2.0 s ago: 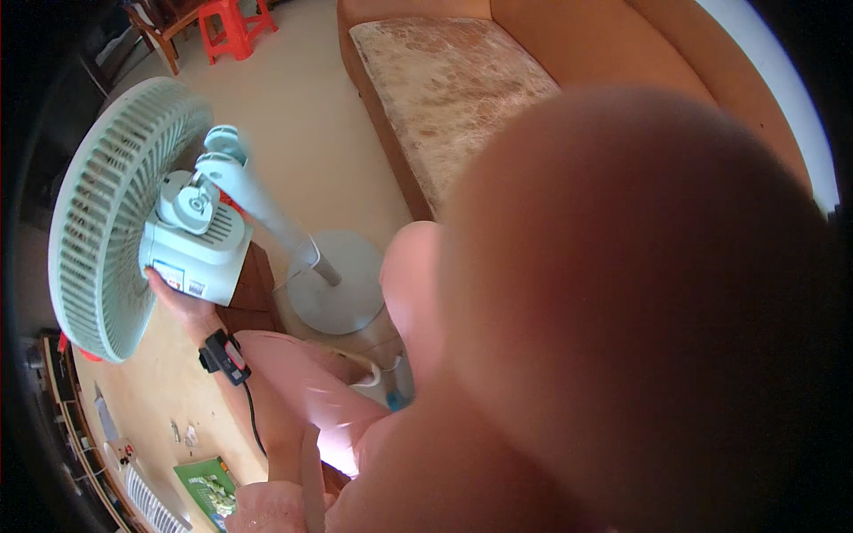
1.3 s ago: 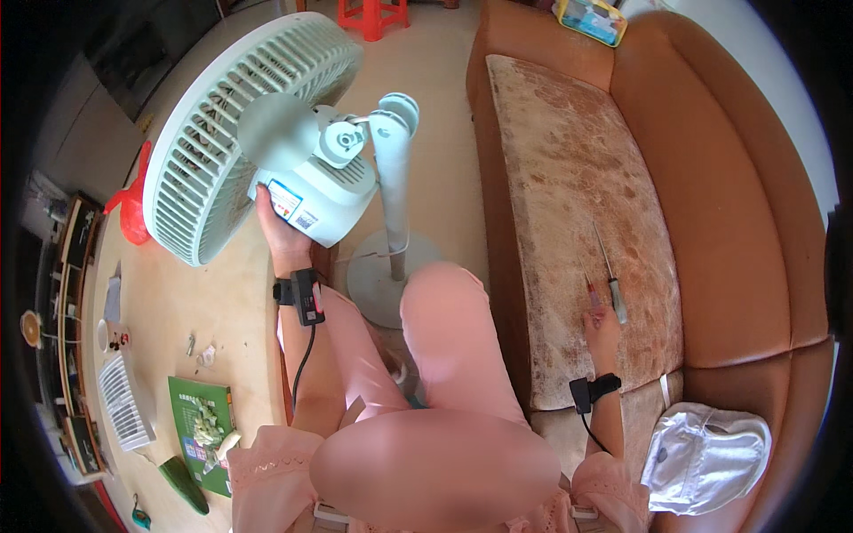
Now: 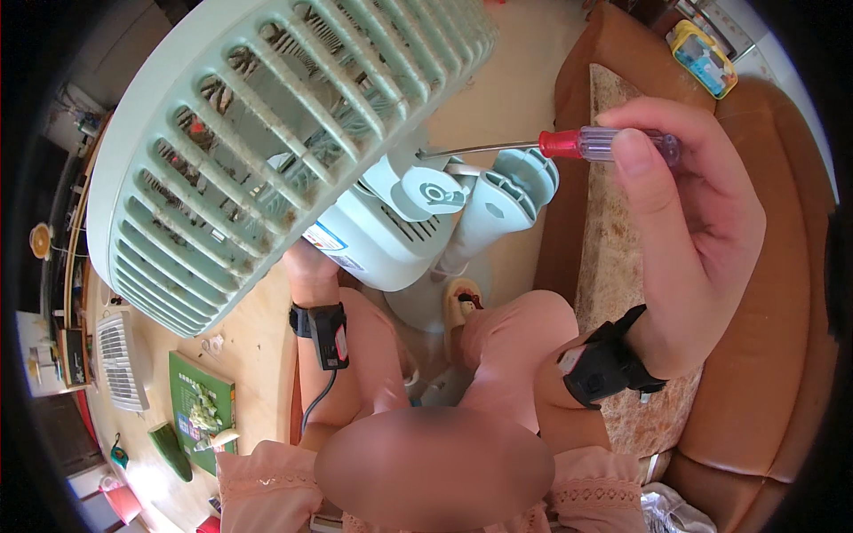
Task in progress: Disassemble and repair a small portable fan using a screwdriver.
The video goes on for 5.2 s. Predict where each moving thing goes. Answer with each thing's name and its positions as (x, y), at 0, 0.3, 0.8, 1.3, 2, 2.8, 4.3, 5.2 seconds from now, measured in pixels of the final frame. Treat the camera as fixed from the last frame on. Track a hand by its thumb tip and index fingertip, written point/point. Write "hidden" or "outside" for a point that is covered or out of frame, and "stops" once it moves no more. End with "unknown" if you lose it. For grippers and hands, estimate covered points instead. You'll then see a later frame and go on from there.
mint-green fan head: (304, 153) (331, 158) (313, 158) (321, 148) (315, 143) (310, 173) (287, 171) (316, 210)
small red and purple screwdriver: (566, 144) (542, 151) (460, 143) (474, 130) (590, 63) (443, 131) (424, 113) hidden
left hand: (265, 211)/(302, 173) (287, 205)/(322, 169) (263, 208)/(303, 167) (279, 196)/(317, 166) (295, 180)/(332, 160) (289, 196)/(317, 174) (253, 208)/(292, 177) (306, 258)/(326, 233)
right hand: (630, 149)/(613, 118) (580, 153)/(571, 131) (472, 150)/(477, 132) (486, 125)/(477, 117) (652, 57)/(628, 38) (393, 161)/(394, 130) (386, 157)/(390, 119) (371, 182)/(363, 136)

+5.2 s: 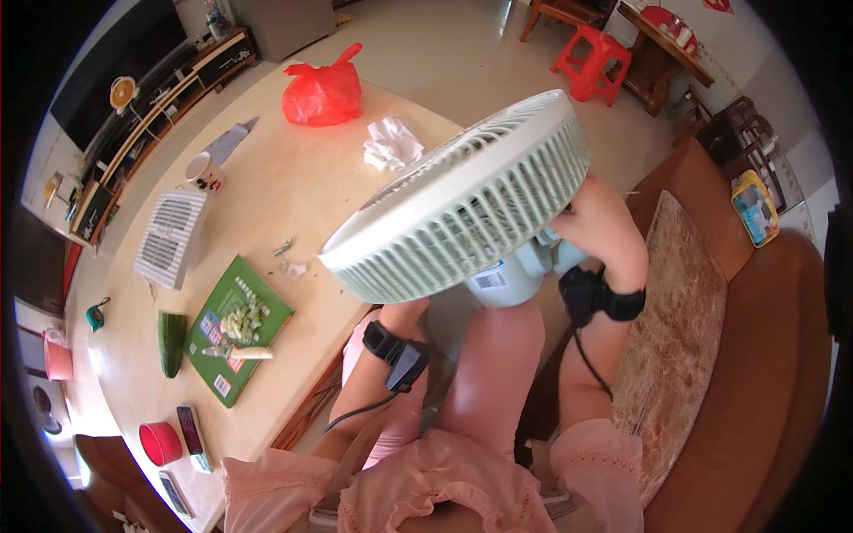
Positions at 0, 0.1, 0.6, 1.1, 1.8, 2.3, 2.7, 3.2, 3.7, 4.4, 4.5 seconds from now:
mint-green fan head: (469, 207) (462, 209) (442, 224) (452, 240) (452, 233) (459, 239) (429, 223) (410, 201) (395, 201) (416, 220) (417, 219)
small red and purple screwdriver: hidden hidden hidden (610, 209) (668, 246) (625, 339) (573, 326) (550, 298) (545, 292) (541, 305) (542, 306)
left hand: (430, 238)/(445, 230) (428, 244)/(440, 232) (388, 386)/(345, 351) (437, 363)/(392, 350) (419, 361)/(359, 355) (422, 346)/(348, 330) (419, 338)/(333, 319) (398, 324)/(315, 298) (392, 333)/(283, 303) (394, 342)/(306, 273) (395, 340)/(307, 271)
right hand: (536, 206)/(539, 178) (539, 212)/(538, 185) (542, 235)/(539, 214) (541, 252)/(539, 229) (634, 228)/(646, 219) (676, 337)/(637, 325) (589, 341)/(569, 321) (545, 308)/(547, 289) (544, 301)/(545, 285) (537, 308)/(539, 299) (539, 307)/(541, 298)

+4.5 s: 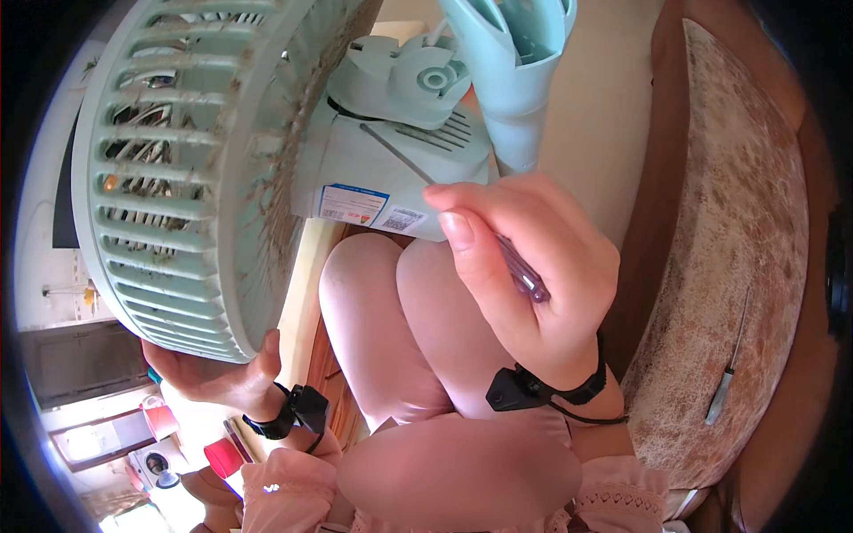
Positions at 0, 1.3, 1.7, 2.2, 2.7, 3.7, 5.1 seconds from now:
mint-green fan head: (247, 160) (251, 143) (248, 148) (247, 162) (244, 166) (240, 190) (240, 178)
small red and purple screwdriver: (457, 205) (466, 167) (469, 150) (478, 155) (477, 169) (467, 174) (474, 162)
left hand: (262, 330)/(151, 291) (266, 317)/(140, 294) (266, 322)/(140, 297) (240, 316)/(117, 272) (239, 320)/(104, 277) (244, 325)/(101, 272) (245, 324)/(103, 273)
right hand: (454, 211)/(445, 191) (451, 182)/(449, 155) (484, 151)/(456, 137) (486, 164)/(461, 143) (477, 183)/(461, 162) (473, 201)/(461, 185) (473, 184)/(473, 161)

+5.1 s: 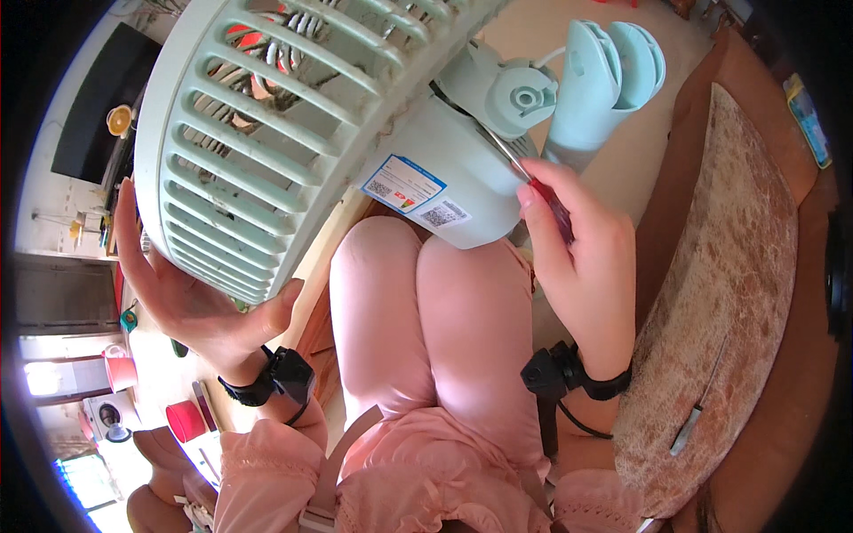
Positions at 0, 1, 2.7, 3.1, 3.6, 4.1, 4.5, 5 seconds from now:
mint-green fan head: (320, 133) (327, 129) (401, 66) outside outside (372, 4) stops
left hand: (290, 281)/(126, 191) (296, 280)/(134, 194) (317, 220)/(229, 137) (417, 130)/outside (377, 130)/outside (374, 126)/(318, 0) (375, 124)/(318, 4) (380, 123)/(330, 4)

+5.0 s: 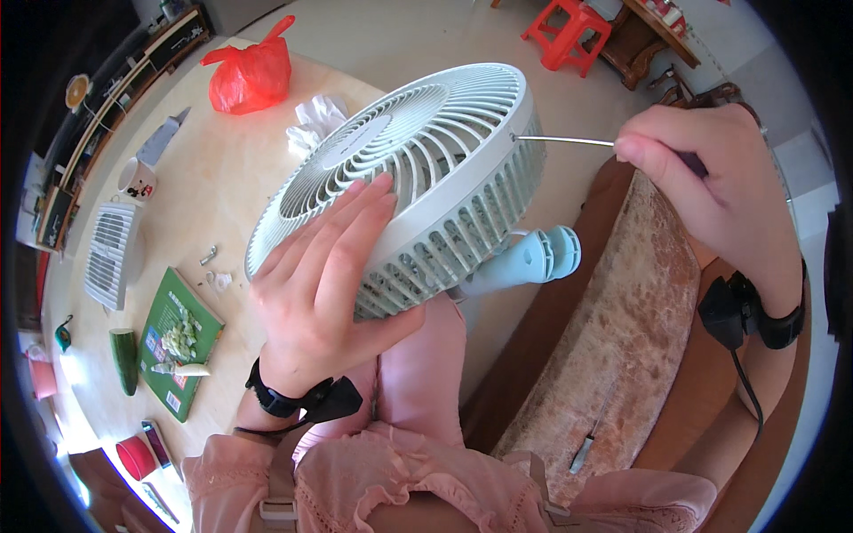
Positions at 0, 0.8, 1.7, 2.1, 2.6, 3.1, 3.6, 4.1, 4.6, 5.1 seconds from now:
mint-green fan head: (404, 191) (389, 193) (384, 194) (387, 194) (384, 200) (374, 202) (462, 220) (454, 215) (438, 205) (426, 192)
small red and purple screwdriver: (621, 145) (571, 148) (542, 152) (561, 176) (580, 172) (571, 169) (591, 446) (588, 466) stops
long grey and black screwdriver: (592, 434) (592, 434) (592, 434) (592, 434) (592, 434) (592, 434) (592, 434) (592, 434) (640, 399) (689, 238)
left hand: (392, 286)/(386, 200) (396, 289)/(389, 203) (390, 291)/(384, 203) (393, 289)/(388, 207) (387, 290)/(385, 208) (396, 288)/(395, 208) (407, 272)/(386, 183) (392, 266)/(368, 180) (391, 275)/(374, 187) (392, 273)/(375, 193)
right hand: (638, 162)/(646, 152) (628, 160)/(634, 165) (631, 169)/(653, 184) (627, 192)/(640, 170) (644, 172)/(612, 166) (632, 172)/(627, 198) (624, 415)/(625, 415) (589, 459)/(594, 461) (624, 416)/(623, 408) (735, 275)/(730, 257)

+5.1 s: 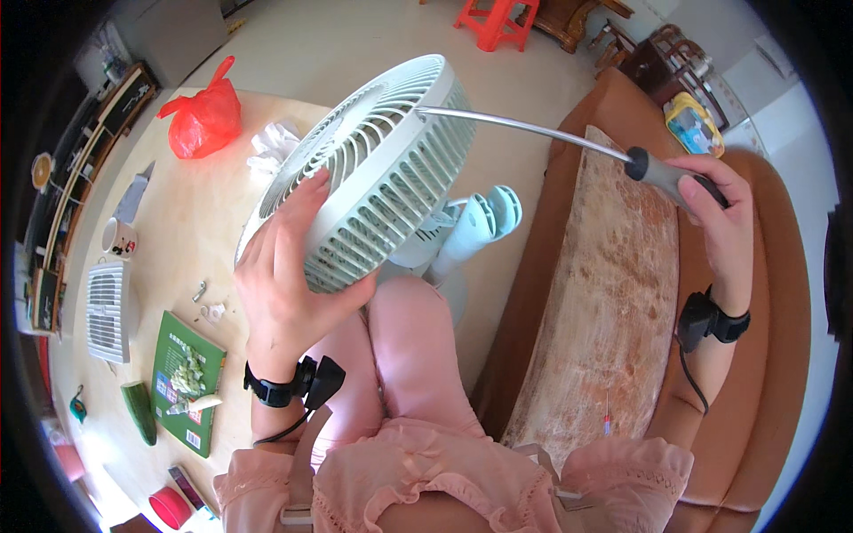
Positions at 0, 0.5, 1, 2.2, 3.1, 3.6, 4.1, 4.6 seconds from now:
mint-green fan head: (367, 176) (360, 179) hidden (352, 184) (354, 183) (355, 182) (355, 183) (349, 189)
long grey and black screwdriver: (620, 157) (633, 153) (641, 151) (645, 148) (656, 118) (668, 126) (658, 118) (684, 155)
right hand: (680, 181)/(672, 166) (697, 175)/(691, 155) (704, 176)/(700, 156) (707, 175)/(704, 151) (716, 150)/(710, 116) (732, 175)/(724, 123) (719, 168)/(726, 120) (742, 201)/(742, 154)

